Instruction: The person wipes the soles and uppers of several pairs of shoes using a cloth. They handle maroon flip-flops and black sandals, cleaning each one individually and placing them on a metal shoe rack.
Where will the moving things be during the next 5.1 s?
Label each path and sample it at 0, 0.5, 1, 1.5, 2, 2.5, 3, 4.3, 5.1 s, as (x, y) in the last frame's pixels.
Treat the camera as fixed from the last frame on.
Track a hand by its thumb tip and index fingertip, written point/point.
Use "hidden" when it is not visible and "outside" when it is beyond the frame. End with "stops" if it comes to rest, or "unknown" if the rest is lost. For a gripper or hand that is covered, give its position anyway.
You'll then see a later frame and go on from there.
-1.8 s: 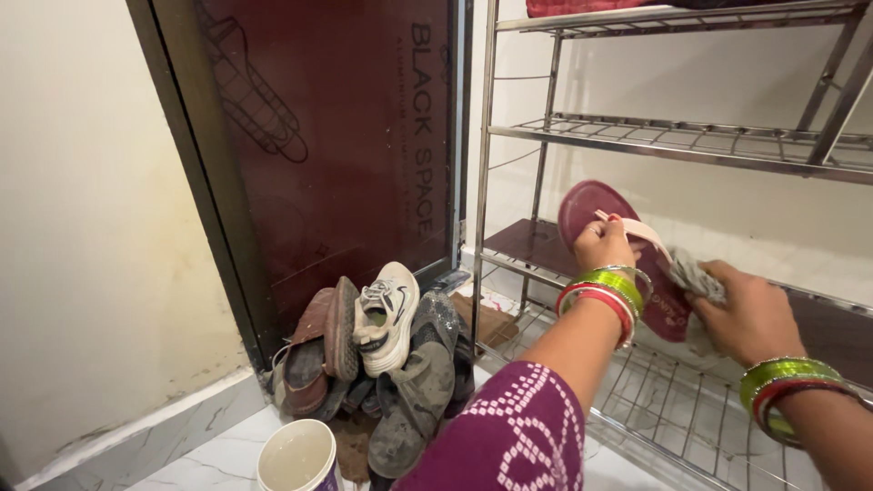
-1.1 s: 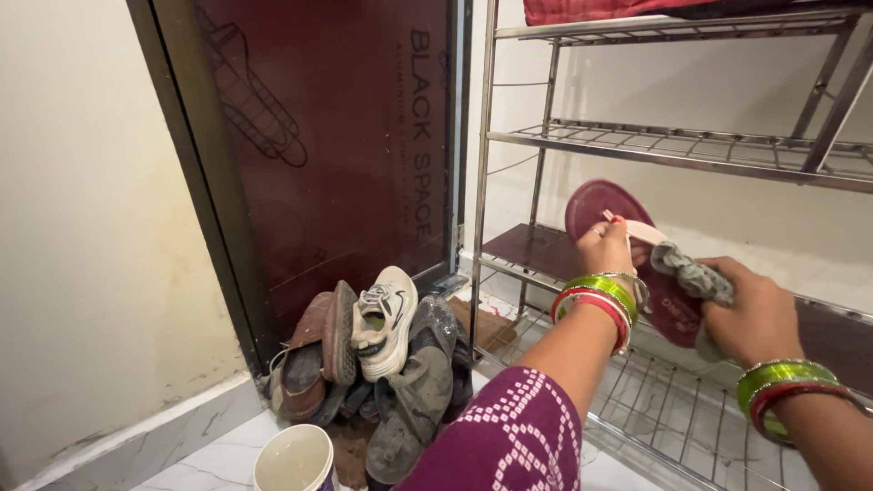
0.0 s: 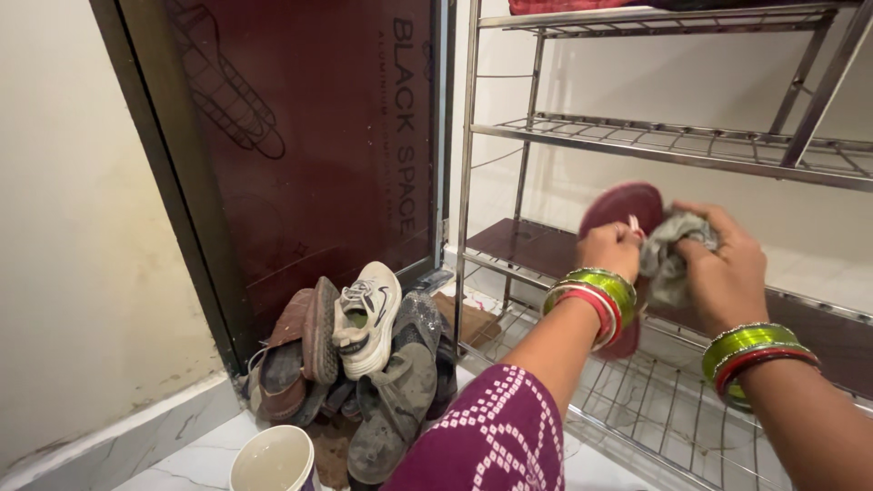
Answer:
maroon flip-flop with pale pink straps: (621, 259) (641, 290) (644, 292) (624, 285) (624, 243) (614, 249) (613, 258) (654, 271) (628, 281)
grey-green cloth: (672, 254) (711, 239) (729, 241) (697, 247) (673, 231) (651, 257) (622, 225) (638, 244) (657, 238)
left hand: (638, 230)/(638, 236) (687, 248)/(670, 249) (608, 272)/(612, 271) (632, 293)/(607, 254) (604, 247)/(596, 206) (589, 244)/(588, 184) (591, 249)/(584, 189) (619, 261)/(611, 236) (625, 257)/(607, 245)
right hand: (679, 244)/(678, 209) (708, 233)/(726, 225) (736, 243)/(754, 230) (713, 238)/(724, 225) (664, 252)/(683, 200) (654, 285)/(651, 236) (634, 269)/(607, 221) (661, 259)/(642, 228) (691, 258)/(661, 207)

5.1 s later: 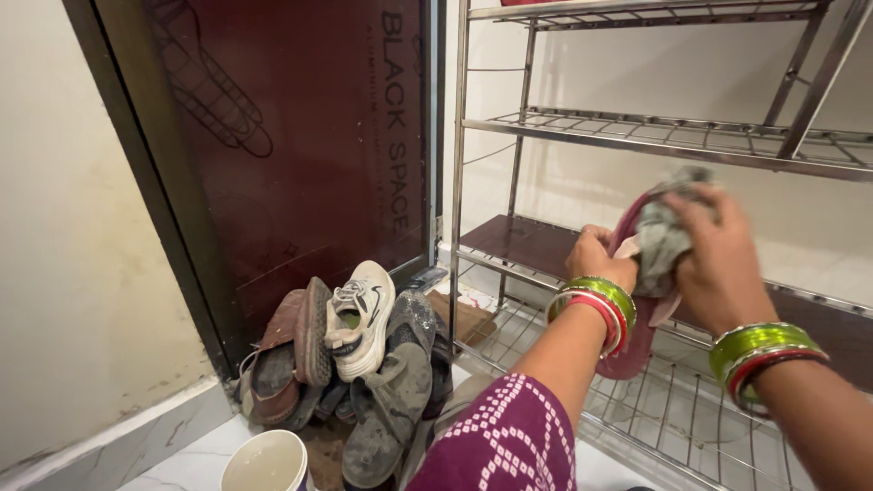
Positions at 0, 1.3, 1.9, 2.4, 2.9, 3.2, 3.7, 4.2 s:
maroon flip-flop with pale pink straps: (634, 280) (634, 274) (636, 262) (636, 264) (625, 235) (624, 232) (631, 257) (614, 240)
grey-green cloth: (664, 235) (663, 254) (630, 241) (638, 245) (642, 266) (654, 252) (634, 253) (624, 268)
left hand: (631, 254)/(612, 243) (612, 242)/(597, 216) (612, 222)/(583, 218) (620, 221)/(591, 224) (648, 212)/(588, 194) (598, 187)/(603, 182) (605, 205)/(603, 205) (574, 192)/(576, 194)
right hand: (701, 255)/(668, 202) (681, 257)/(661, 201) (666, 242)/(656, 207) (660, 263)/(653, 237) (655, 272)/(641, 235) (665, 256)/(642, 224) (639, 262)/(618, 217) (646, 274)/(616, 231)

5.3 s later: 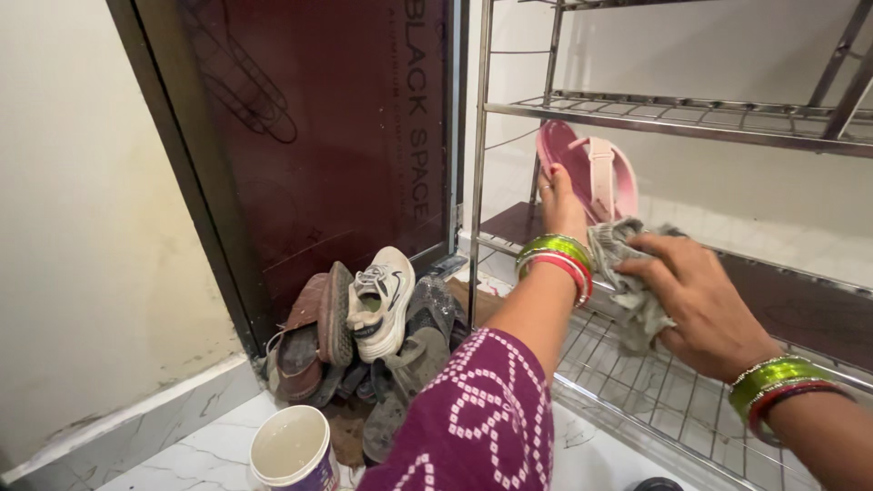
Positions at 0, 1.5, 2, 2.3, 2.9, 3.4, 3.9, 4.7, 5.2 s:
maroon flip-flop with pale pink straps: (589, 184) (619, 211) (665, 231) (673, 224) (673, 233) (623, 203) (600, 198) (620, 217) (629, 212)
grey-green cloth: (630, 276) (750, 197) (687, 219) (695, 218) (677, 216) (633, 246) (636, 256) (687, 249) (633, 262)
left hand: (554, 165)/(548, 164) (590, 164)/(595, 175) (645, 191)/(650, 190) (633, 189)/(638, 188) (645, 200)/(608, 193) (602, 186)/(562, 186) (558, 196)/(556, 185) (592, 237)/(566, 233) (590, 253)/(555, 246)
right hand: (654, 314)/(623, 264) (766, 198)/(762, 169) (700, 237)/(718, 178) (702, 222)/(722, 190) (700, 221)/(701, 182) (645, 297)/(631, 231) (659, 277)/(655, 212) (708, 259)/(697, 217) (648, 270)/(630, 245)

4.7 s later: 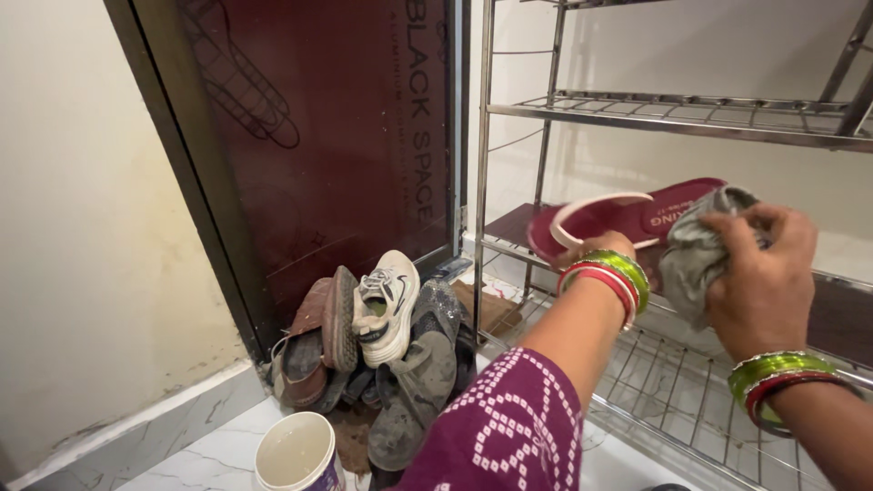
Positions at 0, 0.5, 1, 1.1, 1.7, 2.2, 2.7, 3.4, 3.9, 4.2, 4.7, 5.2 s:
maroon flip-flop with pale pink straps: (628, 222) (637, 217) (580, 227) (587, 226) (637, 282) (636, 281) (652, 268) (670, 264) (686, 237) (670, 256) (689, 266) (692, 285)
grey-green cloth: (698, 255) (642, 268) (661, 273) (652, 283) (691, 246) (692, 231) (689, 259) (728, 263) (733, 218) (679, 229) (695, 250) (772, 242)
left hand: (599, 243)/(573, 239) (598, 259)/(561, 252) (558, 254)/(517, 218) (564, 250)/(537, 195) (600, 271)/(625, 216) (616, 263)/(600, 207) (627, 272)/(629, 250) (643, 258)/(615, 203) (662, 230)/(639, 214) (645, 244)/(632, 222) (656, 256)/(649, 233) (683, 244)/(653, 264)
right hand: (720, 265)/(708, 222) (658, 277)/(640, 251) (681, 250)/(668, 227) (667, 257)/(651, 238) (705, 222)/(694, 208) (700, 249)/(672, 207) (701, 251)/(695, 211) (761, 249)/(756, 200) (735, 210)/(759, 170) (690, 236)/(712, 172) (708, 233)/(728, 232) (822, 232)/(860, 200)

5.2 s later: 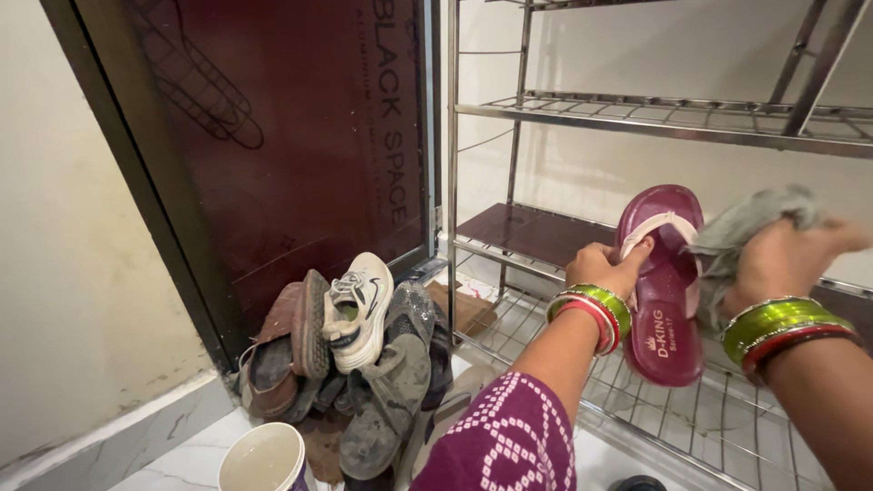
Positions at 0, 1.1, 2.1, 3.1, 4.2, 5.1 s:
maroon flip-flop with pale pink straps: (662, 282) (570, 224) (653, 288) (758, 257) outside outside
grey-green cloth: (737, 239) (601, 310) (695, 265) (785, 298) outside outside
left hand: (651, 242)/(624, 262) (555, 202)/(541, 223) (657, 270)/(646, 258) (733, 238)/(710, 252) outside outside
right hand: (783, 227)/(818, 196) (613, 314)/(584, 291) (706, 264)/(711, 198) (799, 314)/(815, 263) outside outside

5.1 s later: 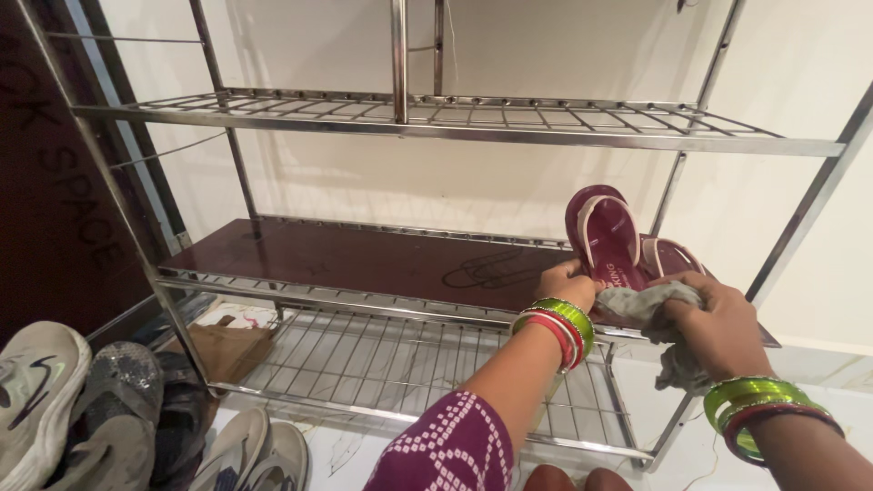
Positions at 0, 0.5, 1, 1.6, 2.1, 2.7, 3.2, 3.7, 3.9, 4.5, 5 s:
maroon flip-flop with pale pink straps: (608, 252) (618, 279) (620, 277) (625, 273) (635, 277) (640, 276) (594, 277) (594, 277) (594, 277) hidden hidden
grey-green cloth: (657, 316) (687, 323) (665, 330) (677, 358) (678, 360) (683, 359) (629, 305) (475, 249) (403, 241) (328, 264) (349, 284)
maroon flip-flop with pale pink straps: (674, 266) (674, 266) (679, 275) (685, 275) (696, 276) (696, 273) (696, 273) hidden hidden hidden hidden
left hand: (603, 286)/(596, 265) (600, 290)/(600, 289) (604, 286)/(604, 284) (640, 289)/(613, 276) (648, 301)/(617, 267) (648, 286)/(607, 259) (588, 266)/(574, 249) (456, 246)/(446, 236) (393, 246)/(387, 225) (311, 257)/(328, 271) (313, 281)/(341, 289)
right hand: (672, 302)/(657, 287) (707, 302)/(696, 291) (684, 325)/(685, 285) (691, 362)/(684, 305) (695, 366)/(689, 304) (694, 363)/(701, 305) (640, 308)/(648, 274) (477, 264)/(478, 245) (405, 253)/(405, 232) (321, 264)/(321, 248) (352, 263)/(350, 275)

